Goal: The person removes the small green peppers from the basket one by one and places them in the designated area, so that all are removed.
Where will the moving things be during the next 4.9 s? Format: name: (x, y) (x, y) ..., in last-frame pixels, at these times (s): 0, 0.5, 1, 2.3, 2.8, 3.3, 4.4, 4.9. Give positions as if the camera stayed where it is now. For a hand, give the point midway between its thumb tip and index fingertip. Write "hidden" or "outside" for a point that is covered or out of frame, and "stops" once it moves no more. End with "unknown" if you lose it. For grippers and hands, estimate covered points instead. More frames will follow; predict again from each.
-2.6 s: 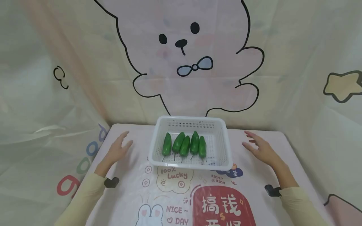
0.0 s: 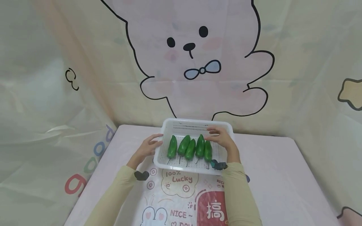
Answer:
small green pepper: (208, 151) (208, 151) (208, 151) (207, 151) (207, 150) (206, 146) (205, 143) (200, 137)
right hand: (209, 134) (207, 137) (206, 139) (205, 142) (205, 141) (205, 137) (206, 134) (204, 128)

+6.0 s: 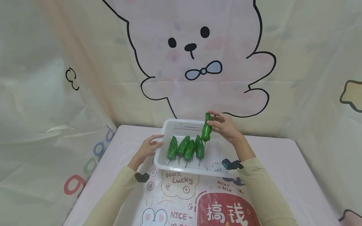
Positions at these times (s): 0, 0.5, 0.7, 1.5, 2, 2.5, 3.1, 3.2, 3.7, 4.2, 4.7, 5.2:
small green pepper: (207, 128) (218, 131) (222, 132) (238, 137) (246, 138) (248, 141) (247, 145) (246, 145) (243, 147) stops
right hand: (211, 118) (221, 120) (225, 122) (242, 127) (250, 128) (252, 132) (250, 137) (249, 137) (245, 139) (243, 140) (246, 141) (255, 138)

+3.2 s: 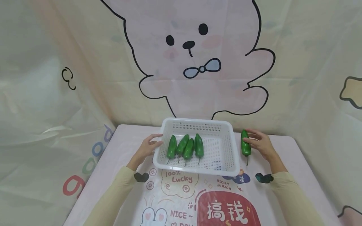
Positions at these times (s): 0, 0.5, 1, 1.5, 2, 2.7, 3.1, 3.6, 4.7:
right hand: (249, 135) (244, 137) (243, 138) (246, 139) (255, 136) (253, 132) (245, 130) (234, 123) (212, 123)

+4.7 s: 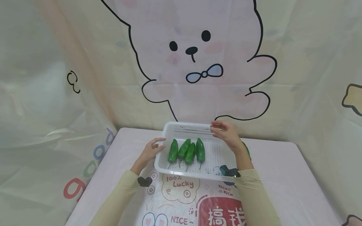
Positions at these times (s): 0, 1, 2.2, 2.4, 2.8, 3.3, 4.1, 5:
small green pepper: (200, 151) (200, 151) (200, 152) (200, 151) (201, 152) (201, 151) (201, 146) (200, 139)
right hand: (214, 127) (205, 137) (200, 145) (199, 145) (200, 145) (200, 143) (200, 138) (200, 130)

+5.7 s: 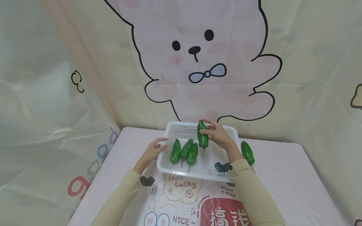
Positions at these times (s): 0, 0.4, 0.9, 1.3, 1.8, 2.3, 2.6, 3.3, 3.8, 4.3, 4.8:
small green pepper: (203, 135) (202, 134) (206, 133) (213, 134) (220, 135) (230, 137) (237, 137) (248, 140) (260, 145) (266, 150) (266, 152)
right hand: (204, 126) (203, 125) (207, 123) (212, 124) (220, 125) (232, 126) (238, 127) (251, 130) (263, 135) (270, 140) (270, 142)

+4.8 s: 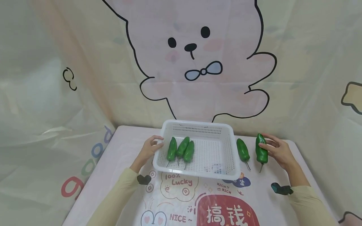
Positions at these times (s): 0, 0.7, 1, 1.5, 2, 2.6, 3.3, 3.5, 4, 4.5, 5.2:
small green pepper: (261, 149) (259, 151) (257, 152) (255, 151) (254, 152) (255, 153) (255, 153) (255, 153) (255, 153) (255, 153) hidden
right hand: (265, 139) (261, 143) (259, 144) (256, 143) (256, 143) (261, 144) (265, 138) (263, 136) (257, 131) (247, 124) (230, 119)

